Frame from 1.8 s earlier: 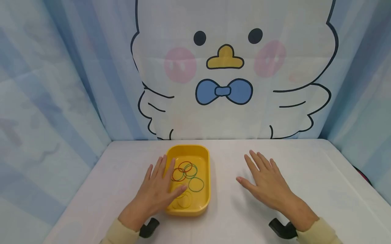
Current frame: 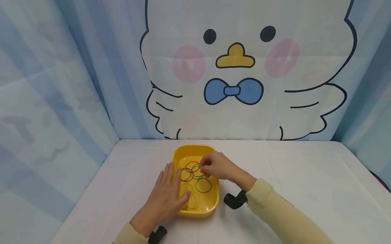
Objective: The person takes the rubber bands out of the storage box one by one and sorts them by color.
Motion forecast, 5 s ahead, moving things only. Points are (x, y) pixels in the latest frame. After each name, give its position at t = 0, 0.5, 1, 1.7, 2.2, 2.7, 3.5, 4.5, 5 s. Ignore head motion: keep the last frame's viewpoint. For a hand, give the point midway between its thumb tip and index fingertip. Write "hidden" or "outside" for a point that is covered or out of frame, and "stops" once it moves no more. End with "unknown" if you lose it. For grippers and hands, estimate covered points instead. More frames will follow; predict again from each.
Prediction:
red rubber band: (192, 167) (192, 167) (192, 167) (191, 167) (190, 167) (189, 166) (188, 164) (210, 153) (226, 153)
right hand: (202, 169) (200, 163) (202, 161) (200, 162) (196, 160) (193, 158) (191, 158) (214, 147) (231, 148)

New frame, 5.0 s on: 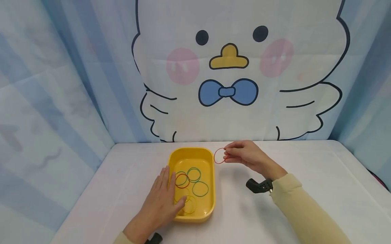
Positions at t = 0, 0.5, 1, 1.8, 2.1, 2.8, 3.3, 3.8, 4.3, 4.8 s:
red rubber band: (220, 156) (233, 160) (241, 168) (242, 170) stops
right hand: (226, 149) (239, 154) (246, 161) (248, 164) (250, 162) (232, 151) (216, 149) (201, 152) (192, 159) (188, 167)

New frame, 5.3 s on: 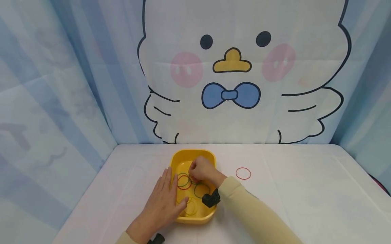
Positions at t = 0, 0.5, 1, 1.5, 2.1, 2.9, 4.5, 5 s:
red rubber band: (185, 182) (185, 182) (184, 183) (184, 182) (184, 181) (185, 179) (199, 166) (207, 163)

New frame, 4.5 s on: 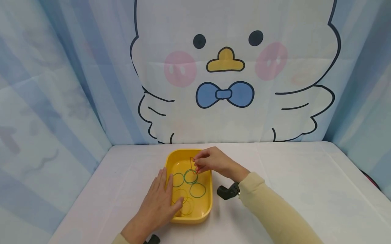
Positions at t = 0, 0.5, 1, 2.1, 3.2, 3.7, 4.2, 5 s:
red rubber band: (194, 165) (202, 163) (211, 161) (231, 169) (238, 171) stops
right hand: (195, 161) (203, 158) (213, 157) (233, 164) (242, 166) (246, 164) (239, 160) (215, 153)

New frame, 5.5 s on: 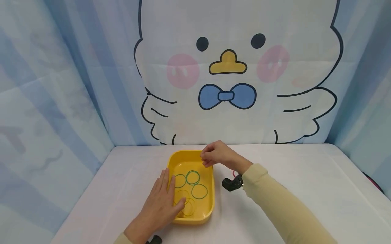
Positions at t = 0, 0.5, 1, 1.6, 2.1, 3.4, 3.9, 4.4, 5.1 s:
right hand: (202, 156) (196, 162) (194, 163) (196, 167) (197, 166) (195, 172) (194, 172) (194, 172) (191, 169)

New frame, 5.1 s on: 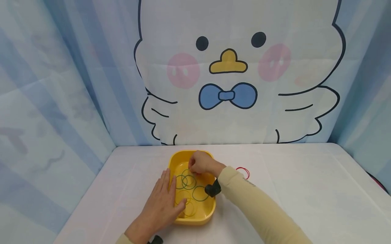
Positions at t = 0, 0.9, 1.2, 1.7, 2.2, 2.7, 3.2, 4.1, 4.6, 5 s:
green rubber band: (189, 177) (188, 173) (188, 172) (197, 169) (202, 166) (212, 166) (226, 167) (251, 172) (260, 174) (261, 174)
right hand: (191, 169) (190, 167) (191, 165) (199, 161) (206, 159) (215, 157) (229, 160) (254, 165) (263, 167) (265, 167)

